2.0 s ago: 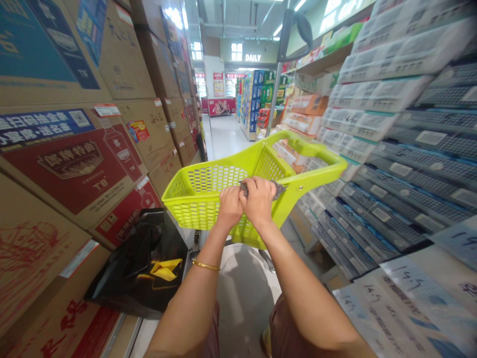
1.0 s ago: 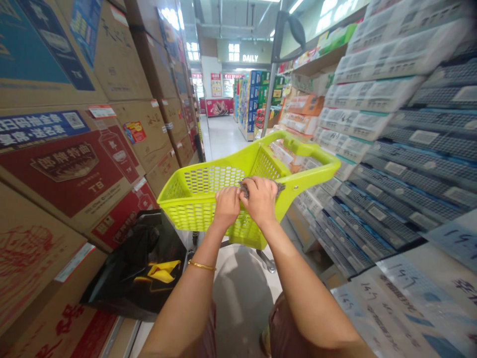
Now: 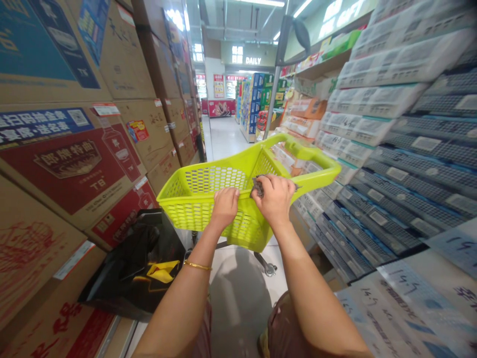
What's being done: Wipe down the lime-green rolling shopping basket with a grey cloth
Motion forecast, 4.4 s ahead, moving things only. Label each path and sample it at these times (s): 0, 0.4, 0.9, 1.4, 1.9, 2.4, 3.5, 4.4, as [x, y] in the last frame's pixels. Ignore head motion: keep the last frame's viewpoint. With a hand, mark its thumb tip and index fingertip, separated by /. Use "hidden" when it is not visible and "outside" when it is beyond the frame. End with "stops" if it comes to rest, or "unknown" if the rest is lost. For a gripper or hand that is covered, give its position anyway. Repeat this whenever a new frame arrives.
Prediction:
grey cloth: [270, 185] [265, 187] [266, 187] [264, 189] [271, 182] [260, 188] [275, 182] [289, 178]
left hand: [238, 191]/[239, 198] [243, 191]/[245, 192] [244, 190]/[247, 194] [243, 191]/[246, 196] [241, 189]/[243, 196] [238, 190]/[241, 196] [252, 186]/[256, 190] [254, 186]/[255, 191]
right hand: [255, 190]/[257, 180] [248, 190]/[248, 182] [249, 191]/[251, 181] [245, 192]/[246, 184] [262, 186]/[264, 178] [244, 192]/[244, 184] [266, 186]/[267, 176] [281, 183]/[284, 172]

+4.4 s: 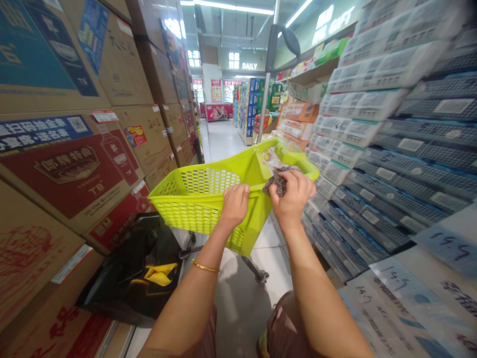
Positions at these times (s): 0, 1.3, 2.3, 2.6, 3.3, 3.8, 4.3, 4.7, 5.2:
grey cloth: [280, 180] [267, 187] [257, 215] [266, 196] [263, 203] [262, 212] [271, 197] [259, 216] [260, 206]
left hand: [248, 188]/[250, 193] [250, 190]/[255, 194] [253, 193]/[255, 186] [253, 194]/[256, 187] [252, 194]/[255, 186] [252, 194]/[255, 184] [248, 210]/[244, 199] [245, 216]/[249, 217] [248, 219]/[249, 220]
right hand: [273, 185]/[275, 174] [256, 196]/[254, 187] [248, 223]/[247, 220] [260, 204]/[263, 192] [254, 213]/[254, 206] [252, 222]/[250, 216] [264, 208]/[263, 199] [256, 225]/[252, 217] [255, 216]/[253, 207]

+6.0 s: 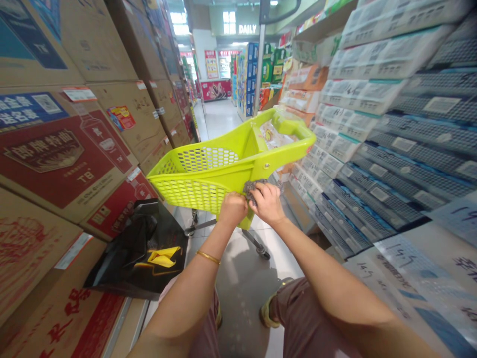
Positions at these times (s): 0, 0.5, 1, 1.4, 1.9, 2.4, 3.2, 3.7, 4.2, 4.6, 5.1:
grey cloth: [256, 187] [256, 181] [258, 181] [257, 181] [252, 189] [250, 186] [248, 195] [251, 186] [249, 182] [248, 199] [251, 190]
right hand: [251, 200]/[248, 192] [252, 192]/[251, 184] [254, 191]/[253, 182] [254, 193]/[251, 184] [249, 200]/[245, 193] [247, 198]/[245, 189] [243, 206]/[241, 201] [246, 196]/[244, 189] [246, 195]/[244, 187] [244, 207]/[243, 202] [247, 198]/[246, 192]

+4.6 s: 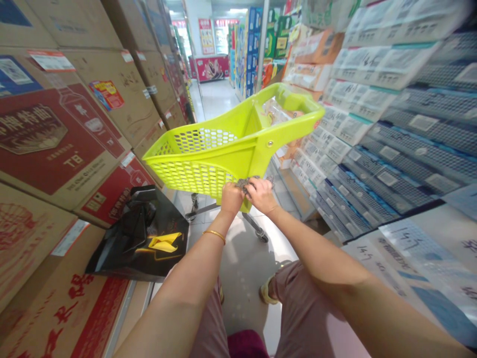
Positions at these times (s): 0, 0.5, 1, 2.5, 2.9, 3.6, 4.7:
grey cloth: [250, 184] [253, 175] [254, 185] [252, 189] [251, 193] [249, 177] [254, 167]
left hand: [241, 190]/[241, 194] [242, 189]/[240, 194] [241, 195]/[239, 199] [239, 194]/[240, 200] [238, 196]/[239, 202] [239, 193]/[239, 201] [241, 169]/[243, 166]
right hand: [245, 193]/[244, 188] [249, 183]/[248, 176] [252, 194]/[249, 187] [247, 198]/[242, 193] [246, 202]/[242, 197] [247, 186]/[244, 179] [248, 178]/[246, 170]

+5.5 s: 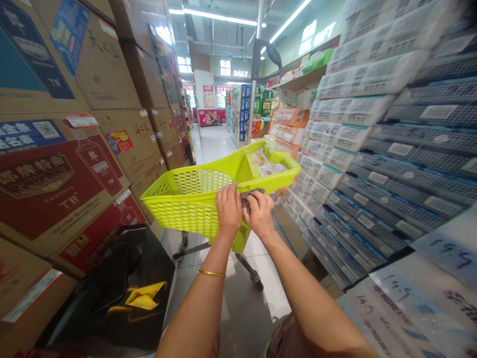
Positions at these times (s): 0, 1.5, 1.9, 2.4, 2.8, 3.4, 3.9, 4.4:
grey cloth: [251, 197] [251, 196] [258, 184] [280, 181] [258, 186] [262, 185] [274, 181] [263, 180]
left hand: [237, 192]/[237, 184] [237, 190]/[241, 188] [241, 189]/[245, 195] [244, 189]/[244, 197] [239, 189]/[242, 198] [240, 189]/[240, 198] [232, 187]/[231, 198] [244, 181]/[253, 190]
right hand: [245, 206]/[244, 198] [247, 205]/[245, 199] [247, 195]/[244, 188] [274, 188]/[275, 180] [244, 197]/[243, 191] [250, 195]/[250, 188] [266, 189]/[268, 180] [252, 192]/[250, 184]

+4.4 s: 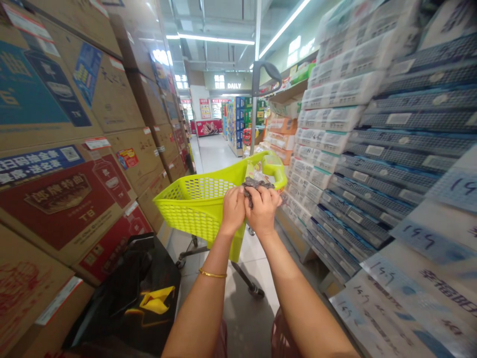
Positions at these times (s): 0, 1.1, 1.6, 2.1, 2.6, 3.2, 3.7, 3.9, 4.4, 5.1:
lime-green rolling shopping basket: [224, 197] [223, 197] [224, 198] [223, 198] [221, 198] [220, 198] [217, 199] [217, 199] [210, 202] [212, 205]
grey cloth: [257, 185] [250, 190] [255, 188] [260, 187] [254, 186] [250, 186] [252, 188] [237, 195] [220, 198] [233, 188]
left hand: [241, 187]/[250, 194] [233, 187]/[235, 202] [234, 187]/[235, 202] [237, 187]/[238, 201] [236, 189]/[239, 200] [235, 189]/[238, 200] [226, 190]/[230, 202] [215, 189]/[221, 199] [208, 185]/[222, 182] [211, 185]/[209, 205]
right hand: [249, 196]/[246, 189] [238, 202]/[236, 196] [243, 196]/[242, 191] [258, 190]/[258, 184] [242, 196]/[242, 191] [238, 199]/[236, 193] [255, 189]/[253, 182] [240, 194]/[237, 188] [217, 197]/[213, 191] [234, 189]/[229, 184]

